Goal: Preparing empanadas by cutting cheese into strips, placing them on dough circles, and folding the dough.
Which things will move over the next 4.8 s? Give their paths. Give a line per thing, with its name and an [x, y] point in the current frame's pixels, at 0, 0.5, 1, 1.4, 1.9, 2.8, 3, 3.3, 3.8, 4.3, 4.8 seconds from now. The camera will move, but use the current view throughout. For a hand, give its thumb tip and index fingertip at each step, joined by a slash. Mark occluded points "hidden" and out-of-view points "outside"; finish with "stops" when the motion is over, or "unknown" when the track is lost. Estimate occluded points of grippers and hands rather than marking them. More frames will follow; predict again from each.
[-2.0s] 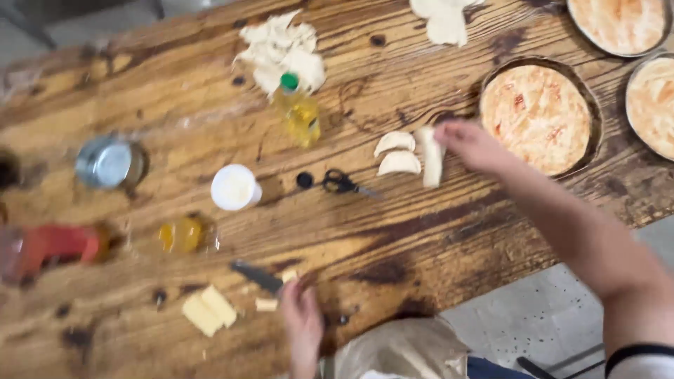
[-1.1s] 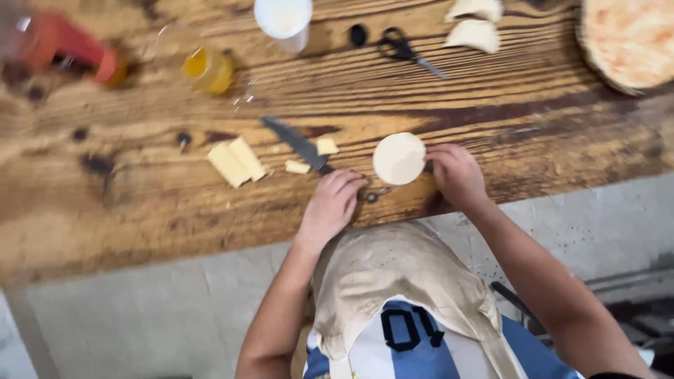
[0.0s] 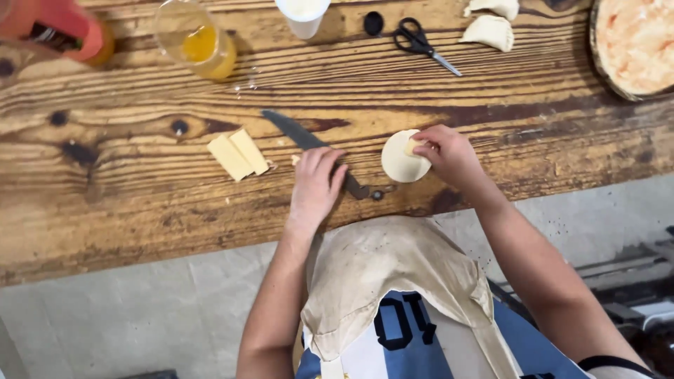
dough circle (cheese empanada): [404, 157] [408, 151] [414, 141] [416, 140] [419, 144] [426, 162] [431, 167] [433, 178] [428, 189] [423, 195] [425, 200]
left hand: [345, 166]/[343, 152] [395, 184]/[396, 168] [408, 158]/[403, 153] [411, 138]/[405, 126] [406, 152]/[404, 138] [418, 167]/[419, 149] [411, 173]/[410, 158] [415, 185]/[414, 170] [415, 193]/[415, 180] [416, 198]/[416, 186] [422, 206]/[424, 190]
right hand: [412, 149]/[415, 135] [412, 164]/[417, 149] [419, 156]/[422, 155] [419, 138]/[421, 126] [408, 158]/[418, 141] [419, 163]/[421, 154] [437, 185]/[447, 155] [450, 183]/[452, 174] [437, 187]/[439, 173] [430, 192]/[428, 179] [433, 194]/[434, 193]

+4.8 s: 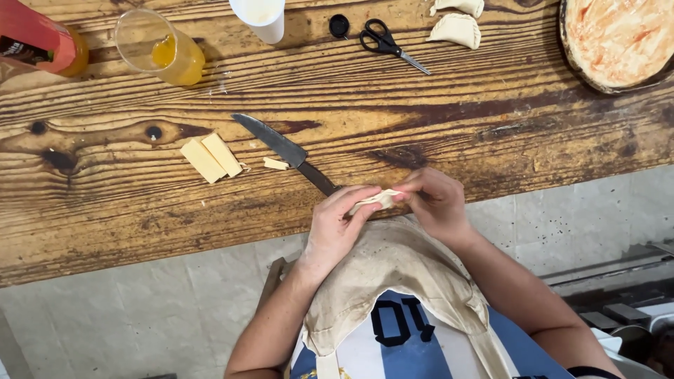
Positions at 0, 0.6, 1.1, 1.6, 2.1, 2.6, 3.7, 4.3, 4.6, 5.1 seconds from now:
dough circle (cheese empanada): [378, 199] [367, 197] [368, 186] [363, 181] [362, 182] [352, 185] [356, 173] [358, 171] [357, 164] [363, 152]
left hand: [379, 206]/[380, 190] [380, 207]/[364, 176] [381, 196]/[368, 177] [382, 192]/[372, 171] [374, 190]/[367, 172] [368, 191]/[362, 182] [358, 190]/[341, 161] [353, 183]/[347, 157] [350, 170]/[341, 149] [350, 161]/[344, 141]
right hand: [394, 194]/[395, 194] [388, 199]/[394, 186] [382, 193]/[387, 177] [377, 177]/[379, 177] [371, 177]/[370, 176] [350, 181]/[351, 174] [356, 187]/[359, 154] [355, 180]/[359, 155] [356, 172]/[360, 145] [361, 159]/[372, 136]

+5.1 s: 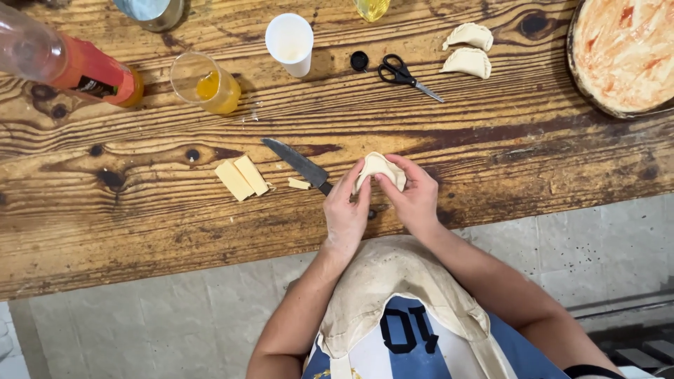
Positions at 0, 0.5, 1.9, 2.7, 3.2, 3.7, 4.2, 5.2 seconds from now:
dough circle (cheese empanada): [379, 171] [371, 180] [400, 271] [393, 248] [389, 226] [394, 223] [389, 216] outside
left hand: [367, 179]/[362, 160] [364, 181]/[357, 163] [394, 275]/[398, 268] [397, 266]/[398, 262] [376, 212]/[394, 203] [370, 208]/[393, 202] [370, 204]/[389, 198] [297, 209]/[328, 201]
right hand: [378, 177]/[388, 156] [400, 198]/[386, 180] [411, 270]/[402, 269] [404, 267]/[398, 258] [400, 239]/[392, 238] [408, 229]/[398, 234] [390, 232]/[393, 226] outside

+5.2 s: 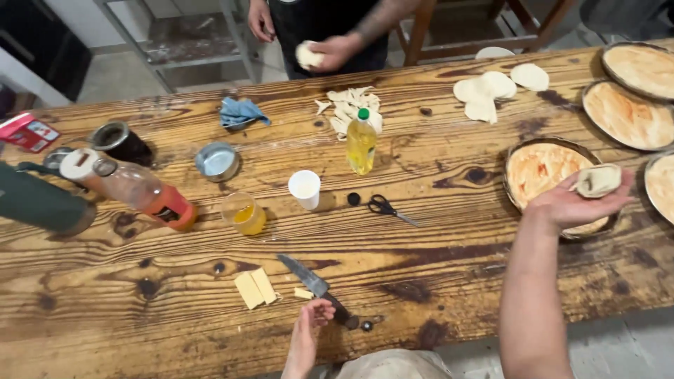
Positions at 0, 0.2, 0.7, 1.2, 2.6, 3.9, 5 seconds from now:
dough circle (cheese empanada): [597, 181] [590, 168] [435, 185] [419, 175] [414, 178] [334, 338] outside
left hand: [302, 308]/[329, 305] [292, 306]/[321, 303] [294, 321]/[301, 317] [278, 319]/[283, 313] [285, 312]/[288, 305] [330, 339]/[322, 329] outside
right hand: [623, 199]/[625, 176] [619, 184]/[621, 161] [433, 179]/[436, 175] [421, 171]/[422, 167] [411, 179]/[418, 169] [334, 340]/[327, 324] outside

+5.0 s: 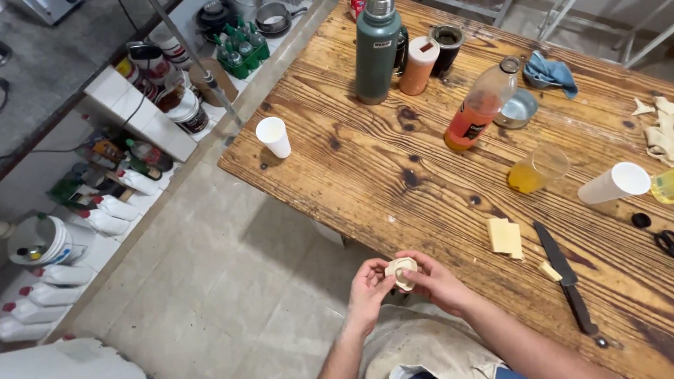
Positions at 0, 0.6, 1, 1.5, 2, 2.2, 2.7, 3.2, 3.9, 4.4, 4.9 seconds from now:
dough circle (cheese empanada): [401, 273] [369, 218] [350, 188] [336, 140] outside outside outside outside outside hidden hidden
left hand: [395, 277]/[387, 266] [360, 229]/[350, 220] [346, 200]/[333, 188] [285, 207]/[287, 204] [245, 241]/[251, 240] [244, 242]/[252, 243] [241, 232]/[252, 234] [241, 233]/[253, 238] [238, 231]/[248, 234] [271, 220]/[280, 223] [342, 224]/[347, 232]
right hand: [403, 274]/[395, 258] [363, 223]/[363, 205] [344, 194]/[345, 170] [335, 142]/[341, 133] outside outside outside outside outside [321, 154]/[319, 153] [468, 255]/[473, 248]

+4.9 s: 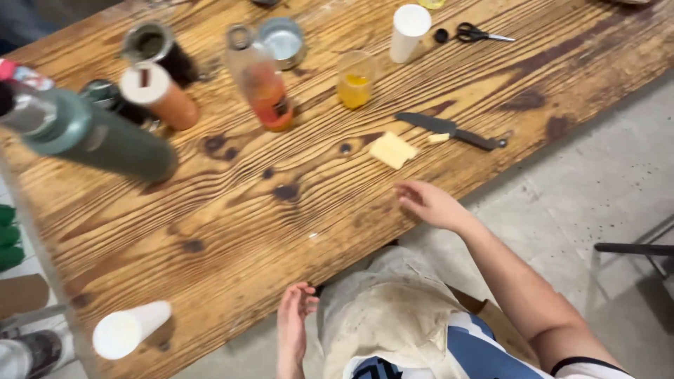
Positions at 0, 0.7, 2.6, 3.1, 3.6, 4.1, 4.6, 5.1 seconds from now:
thin stack of dough circles: hidden hidden hidden hidden outside [538, 10] [577, 25] [559, 32]
left hand: [297, 288]/[306, 285] [365, 224]/[369, 221] unknown
right hand: [399, 201]/[394, 188] [448, 139]/[442, 129] outside unknown

